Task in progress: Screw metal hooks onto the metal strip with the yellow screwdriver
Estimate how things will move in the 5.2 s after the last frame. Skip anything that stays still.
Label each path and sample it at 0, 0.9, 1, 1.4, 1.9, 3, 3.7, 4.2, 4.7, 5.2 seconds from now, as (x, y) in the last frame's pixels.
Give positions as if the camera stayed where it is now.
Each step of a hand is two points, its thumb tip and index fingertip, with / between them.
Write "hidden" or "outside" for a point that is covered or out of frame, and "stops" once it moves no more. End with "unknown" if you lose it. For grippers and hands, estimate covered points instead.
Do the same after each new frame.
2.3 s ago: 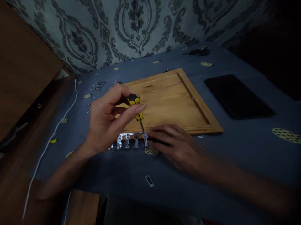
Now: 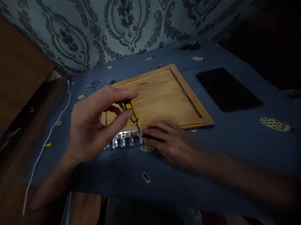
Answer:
left hand: (137, 113)/(145, 96) (128, 109)/(138, 92) (126, 109)/(135, 90) (128, 109)/(139, 92) (129, 108)/(138, 96) (130, 107)/(142, 94) (132, 108)/(140, 96) (132, 109)/(139, 95) (132, 111)/(137, 96) (132, 112)/(139, 97)

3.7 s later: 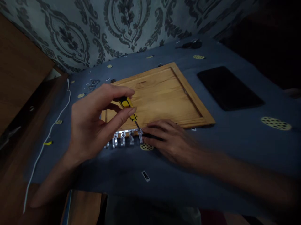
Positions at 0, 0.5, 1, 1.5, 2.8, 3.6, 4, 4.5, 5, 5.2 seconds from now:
yellow and black screwdriver: (132, 114) (132, 114) (132, 113) (131, 114) (130, 114) (129, 115) (132, 115) (132, 114) (131, 114) (127, 107)
left hand: (132, 106)/(140, 95) (132, 107)/(139, 93) (132, 109)/(138, 94) (132, 110)/(139, 95) (129, 106)/(137, 95) (132, 109)/(137, 91) (135, 109)/(136, 97) (133, 110)/(139, 94) (130, 110)/(139, 95) (127, 104)/(127, 90)

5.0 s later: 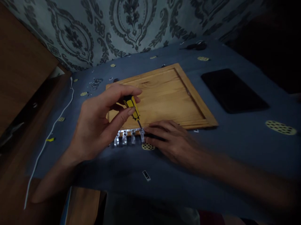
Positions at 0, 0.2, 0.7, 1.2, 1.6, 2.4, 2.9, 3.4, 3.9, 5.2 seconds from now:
yellow and black screwdriver: (135, 113) (132, 106) (132, 108) (132, 108) (132, 108) (132, 108) (132, 108) (132, 108) (131, 108) (115, 109)
left hand: (135, 109)/(144, 94) (132, 103)/(133, 89) (124, 103)/(121, 102) (138, 147)/(133, 127) (136, 148)/(134, 131) (137, 147)/(132, 133) (137, 146)/(133, 133) (120, 116)/(122, 116) (121, 115)/(125, 113) (103, 98)/(101, 91)

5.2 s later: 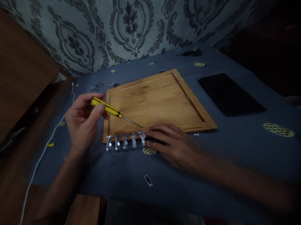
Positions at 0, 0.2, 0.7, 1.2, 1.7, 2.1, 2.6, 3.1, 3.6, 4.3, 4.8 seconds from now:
yellow and black screwdriver: (116, 113) (117, 117) (123, 120) (124, 121) (129, 119) (135, 119) (138, 120) (136, 119) stops
left hand: (105, 104)/(103, 96) (107, 107)/(106, 96) (118, 114)/(117, 101) (120, 116)/(120, 103) (126, 118)/(128, 98) (136, 114)/(148, 96) (146, 117)/(149, 105) (141, 116)/(143, 101) (140, 115)/(142, 100) (137, 114)/(140, 99) (140, 117)/(139, 98)

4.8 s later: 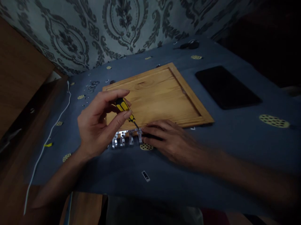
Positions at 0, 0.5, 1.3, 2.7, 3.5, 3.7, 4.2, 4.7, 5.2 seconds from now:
yellow and black screwdriver: (129, 114) (124, 112) (129, 114) (126, 113) (128, 115) (129, 115) (129, 114) (122, 102) (129, 107)
left hand: (133, 113)/(130, 93) (126, 108)/(123, 90) (131, 113)/(130, 95) (125, 110)/(122, 91) (130, 112)/(129, 95) (133, 115)/(133, 96) (129, 113)/(128, 96) (121, 100)/(112, 96) (121, 108)/(122, 105)

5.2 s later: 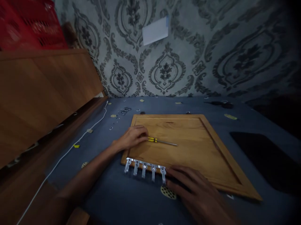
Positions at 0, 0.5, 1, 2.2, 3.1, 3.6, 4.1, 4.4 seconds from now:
yellow and black screwdriver: (156, 141) (155, 140) (155, 140) (157, 141) (153, 139) (156, 138) (158, 147) (159, 148)
left hand: (148, 139)/(148, 135) (118, 117)/(115, 114) (118, 118)/(116, 115) (150, 141)/(153, 134) (145, 140)/(143, 138) (150, 131)/(148, 126) (153, 138)/(154, 136) (153, 139)/(155, 137)

